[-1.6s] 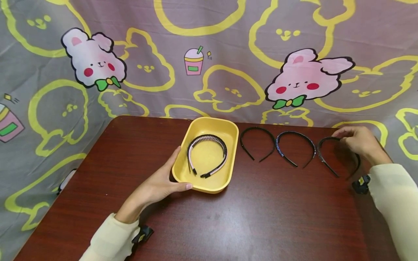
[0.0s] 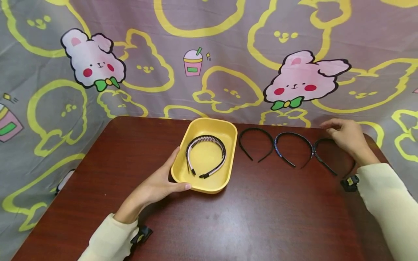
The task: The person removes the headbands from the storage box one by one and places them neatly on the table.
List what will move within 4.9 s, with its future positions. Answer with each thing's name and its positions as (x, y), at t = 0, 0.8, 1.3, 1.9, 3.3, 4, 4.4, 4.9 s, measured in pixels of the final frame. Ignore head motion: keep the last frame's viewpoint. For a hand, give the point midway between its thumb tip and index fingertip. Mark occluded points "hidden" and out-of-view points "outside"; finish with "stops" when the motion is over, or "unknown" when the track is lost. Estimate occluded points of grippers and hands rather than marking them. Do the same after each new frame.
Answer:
right hand: (325, 128) (288, 124) (261, 126) (238, 131) (211, 133) (209, 135) stops

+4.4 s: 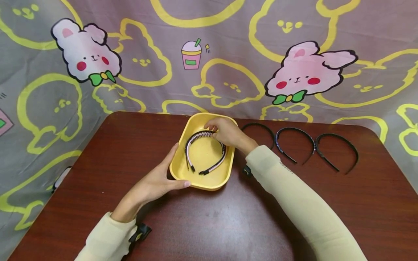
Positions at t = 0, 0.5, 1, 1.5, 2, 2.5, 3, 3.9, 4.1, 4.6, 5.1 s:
black toothed headband: (206, 150) (206, 150) (206, 150) (206, 150) (207, 150) (207, 148) (207, 145) (221, 145) (230, 147) (246, 153) (257, 163)
right hand: (209, 132) (209, 132) (210, 132) (211, 132) (210, 131) (211, 129) (212, 125) (227, 123) (235, 125) (250, 131) (261, 140)

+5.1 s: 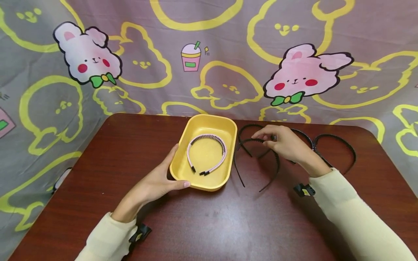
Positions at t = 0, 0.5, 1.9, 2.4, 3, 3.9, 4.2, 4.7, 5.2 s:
black toothed headband: (256, 163) (261, 174) (260, 183) stops
right hand: (259, 141) (262, 150) (260, 160) (261, 161) (261, 161) (259, 150) (250, 145) (229, 136) (216, 133)

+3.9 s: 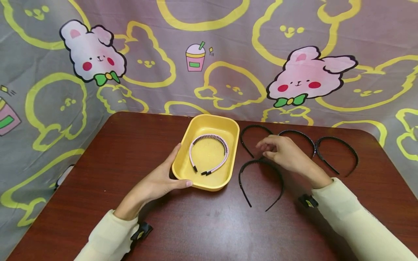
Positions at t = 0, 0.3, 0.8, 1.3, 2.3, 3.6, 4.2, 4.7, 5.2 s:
pink headband with black teeth: (209, 154) (209, 154) (209, 154) (209, 154) (209, 154) (208, 153) (209, 151) (210, 148) (216, 148)
right hand: (261, 151) (253, 146) (232, 137) (218, 133) (212, 133) (214, 134) (215, 131) (215, 126) (222, 126)

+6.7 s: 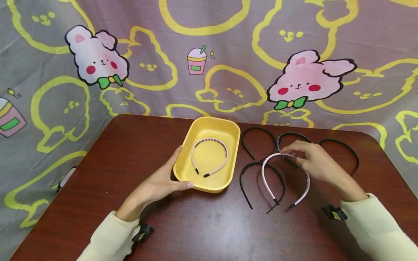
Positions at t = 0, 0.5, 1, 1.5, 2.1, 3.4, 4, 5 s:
pink headband with black teeth: (286, 179) (302, 188) (308, 192) stops
right hand: (288, 155) (303, 165) (308, 169) (309, 170) (310, 171) (286, 154) (253, 147) (221, 138)

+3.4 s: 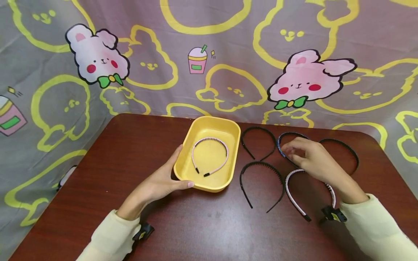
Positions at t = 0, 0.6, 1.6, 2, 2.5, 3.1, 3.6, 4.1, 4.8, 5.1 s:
right hand: (286, 154) (253, 146) (222, 137) (217, 137) (212, 135) stops

